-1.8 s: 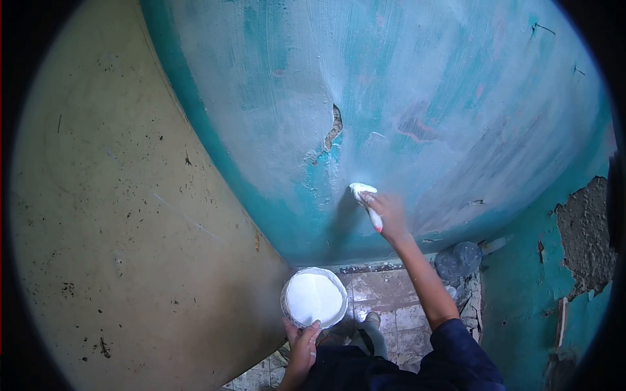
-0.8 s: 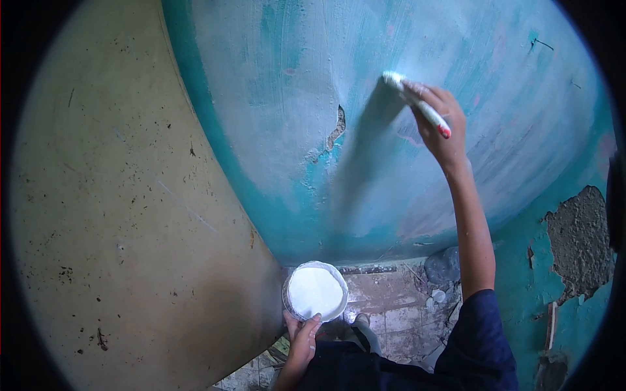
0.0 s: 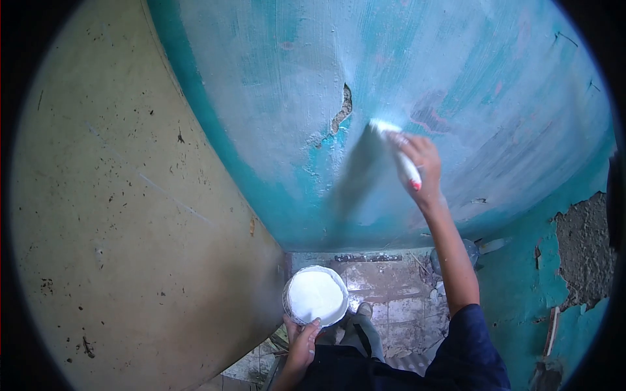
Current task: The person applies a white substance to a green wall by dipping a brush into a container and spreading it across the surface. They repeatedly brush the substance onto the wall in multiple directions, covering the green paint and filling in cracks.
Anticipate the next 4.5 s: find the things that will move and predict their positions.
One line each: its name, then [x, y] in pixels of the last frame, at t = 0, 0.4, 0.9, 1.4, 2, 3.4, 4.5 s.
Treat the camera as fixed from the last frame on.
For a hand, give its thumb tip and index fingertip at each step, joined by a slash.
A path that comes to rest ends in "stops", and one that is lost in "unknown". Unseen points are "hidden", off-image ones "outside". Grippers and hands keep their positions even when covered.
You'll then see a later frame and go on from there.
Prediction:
white paintbrush with red tip: [397, 150] [354, 212] [371, 163] [355, 210] [378, 276] [475, 245] [485, 212]
round container of white paint: [315, 296] [310, 302] [305, 300] [306, 299] [336, 276] [436, 257] [419, 247]
left hand: [317, 323]/[293, 305] [313, 327]/[291, 310] [308, 325]/[284, 309] [308, 325]/[284, 308] [339, 308]/[316, 284] [442, 284]/[412, 264] [420, 274]/[394, 253]
right hand: [394, 158]/[386, 139] [356, 217]/[348, 204] [367, 170]/[363, 153] [355, 217]/[353, 204] [373, 276]/[378, 264] [477, 240]/[474, 236] [490, 210]/[482, 199]

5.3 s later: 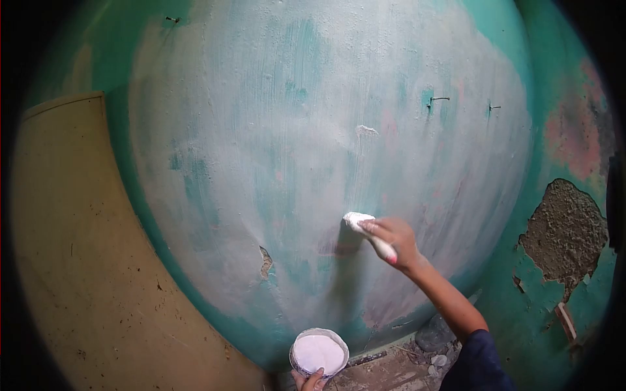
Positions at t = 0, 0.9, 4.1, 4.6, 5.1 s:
white paintbrush with red tip: [370, 234] [382, 98] hidden [361, 205] [370, 201]
round container of white paint: [319, 354] [340, 344] hidden [331, 353] [311, 363]
left hand: [320, 373]/[322, 366] [341, 364]/[343, 356] unknown
right hand: [373, 235]/[364, 223] [387, 110]/[381, 100] unknown

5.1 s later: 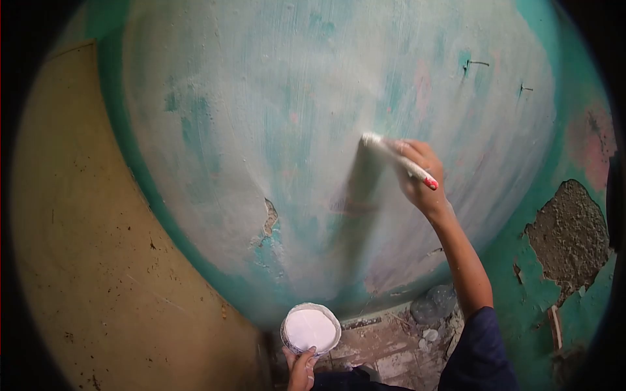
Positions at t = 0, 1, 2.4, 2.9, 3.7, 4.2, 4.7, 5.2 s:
white paintbrush with red tip: [397, 157] [352, 253] [345, 238] [334, 261] [330, 252] [320, 281] [339, 312] [346, 319]
round container of white paint: [311, 330] [301, 342] [299, 345] [296, 349] [292, 350] [291, 349] [300, 333] [320, 329]
left hand: [310, 352]/[310, 344] [302, 363]/[283, 349] [301, 366]/[283, 354] [299, 369]/[281, 358] [296, 370]/[278, 359] [295, 369]/[277, 358] [306, 357]/[284, 343] [327, 353]/[304, 337]
right hand: [395, 165]/[389, 149] [352, 258]/[346, 245] [347, 242]/[339, 231] [339, 266]/[329, 256] [333, 256]/[325, 244] [322, 283]/[316, 274] [331, 312]/[332, 303] [341, 322]/[344, 313]

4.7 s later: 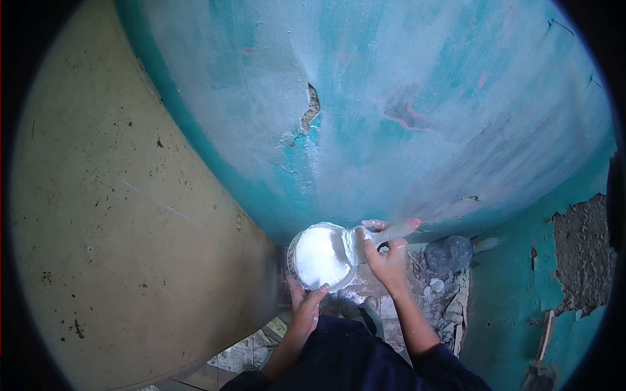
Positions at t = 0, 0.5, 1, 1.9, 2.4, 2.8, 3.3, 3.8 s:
white paintbrush with red tip: [375, 239] [379, 249] [410, 249] [418, 243] [498, 194] hidden hidden hidden
round container of white paint: [323, 257] [347, 256] [358, 253] [360, 253] [379, 243] [414, 237] [437, 235] [438, 223]
left hand: [325, 288]/[302, 266] [350, 288]/[327, 263] [360, 285]/[335, 258] [357, 285]/[339, 259] [376, 275]/[358, 250] [411, 264]/[393, 247] [444, 239]/[423, 227] [446, 220]/[424, 208]
right hand: [366, 238]/[369, 226] [374, 251]/[378, 241] [415, 243]/[410, 237] [424, 236]/[419, 232] [503, 195]/[502, 181] unknown

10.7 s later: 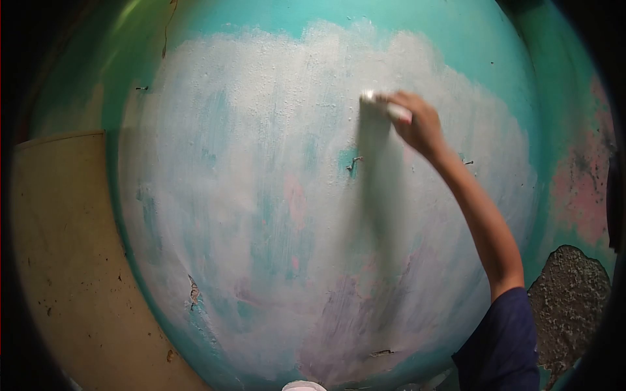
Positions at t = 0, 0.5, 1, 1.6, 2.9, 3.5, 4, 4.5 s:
white paintbrush with red tip: hidden hidden [356, 269] [391, 195] [328, 360] [339, 379] [323, 387] [318, 382]

